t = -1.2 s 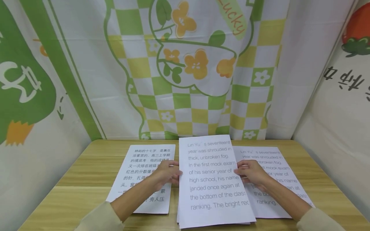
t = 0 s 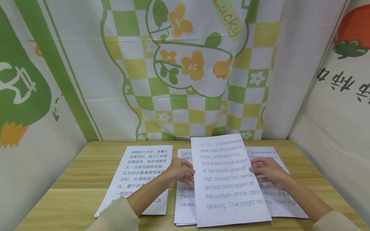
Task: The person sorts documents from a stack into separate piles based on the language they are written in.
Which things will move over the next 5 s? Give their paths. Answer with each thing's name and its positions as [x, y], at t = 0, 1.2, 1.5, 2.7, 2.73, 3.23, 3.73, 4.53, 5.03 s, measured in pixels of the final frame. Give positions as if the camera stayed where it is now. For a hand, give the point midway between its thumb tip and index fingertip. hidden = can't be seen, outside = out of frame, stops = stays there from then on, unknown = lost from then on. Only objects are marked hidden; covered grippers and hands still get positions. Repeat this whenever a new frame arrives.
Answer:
white sheet with English text: [225, 179] [250, 176] [255, 175] [271, 176] [271, 175] [271, 177] [270, 179] [268, 180] [265, 179]
left hand: [190, 169] [212, 163] [217, 163] [233, 163] [233, 163] [236, 164] [237, 166] [238, 168] [215, 165]
right hand: [242, 166] [261, 162] [266, 161] [282, 161] [282, 161] [282, 163] [282, 166] [276, 162] [250, 163]

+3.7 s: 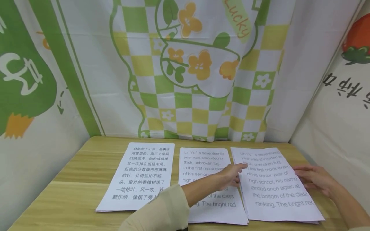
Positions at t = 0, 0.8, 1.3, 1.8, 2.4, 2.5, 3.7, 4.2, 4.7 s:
left hand: [239, 167] [240, 170] [217, 165] [180, 162] [171, 162] [172, 162] [173, 160] [176, 162] [179, 166]
right hand: [284, 170] [279, 166] [252, 166] [234, 172] [230, 170] [230, 169] [228, 165] [226, 169] [225, 171]

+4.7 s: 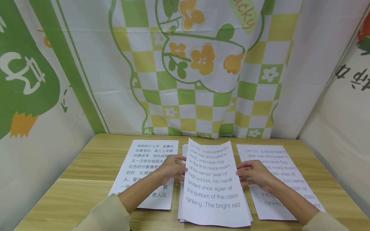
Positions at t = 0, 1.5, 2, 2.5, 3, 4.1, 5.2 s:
white sheet with English text: [213, 181] [231, 178] [243, 178] [253, 178] [263, 176] [277, 178] [275, 180]
left hand: [183, 164] [196, 164] [209, 164] [218, 164] [229, 166] [247, 176] [225, 173]
right hand: [229, 169] [247, 167] [257, 166] [268, 165] [275, 163] [291, 165] [271, 160]

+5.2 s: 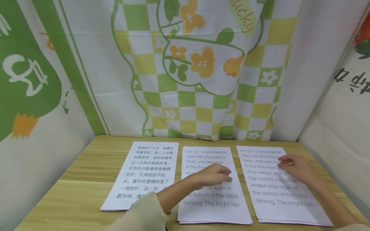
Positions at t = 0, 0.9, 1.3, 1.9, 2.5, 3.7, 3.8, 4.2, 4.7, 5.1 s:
left hand: [225, 175] [182, 166] [176, 166] stops
right hand: [271, 162] [236, 172] [235, 172] [235, 173] [235, 174] [236, 173] [235, 173] [235, 173] [229, 179] [230, 177]

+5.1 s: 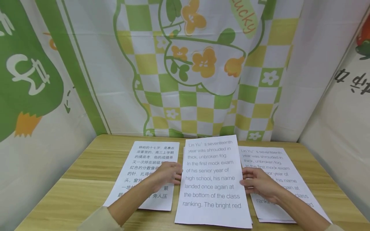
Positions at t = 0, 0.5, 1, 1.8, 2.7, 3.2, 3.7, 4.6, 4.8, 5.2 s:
white sheet with English text: [212, 180] [212, 181] [221, 180] [247, 179] [265, 178] [275, 178] [277, 181] stops
left hand: [177, 167] [179, 171] [188, 170] [213, 167] [229, 166] [237, 170] [241, 176] [226, 172] [213, 172] [193, 169]
right hand: [231, 177] [231, 177] [240, 172] [261, 171] [280, 170] [291, 169] [294, 172] [271, 169] [254, 171] [237, 174]

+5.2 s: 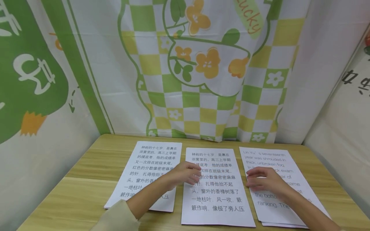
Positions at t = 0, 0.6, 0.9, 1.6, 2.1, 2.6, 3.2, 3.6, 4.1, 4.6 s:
white sheet with Chinese text: [215, 184] [215, 184] [215, 184] [214, 185] [214, 184] [215, 181] [214, 182] [213, 183] [209, 178] [194, 175]
left hand: [195, 170] [179, 166] [178, 165] [179, 164] [182, 168] [183, 169] [183, 170] [183, 168] [178, 163] [162, 161]
right hand: [240, 176] [239, 173] [238, 174] [238, 174] [238, 175] [237, 175] [236, 175] [235, 174] [230, 169] [215, 165]

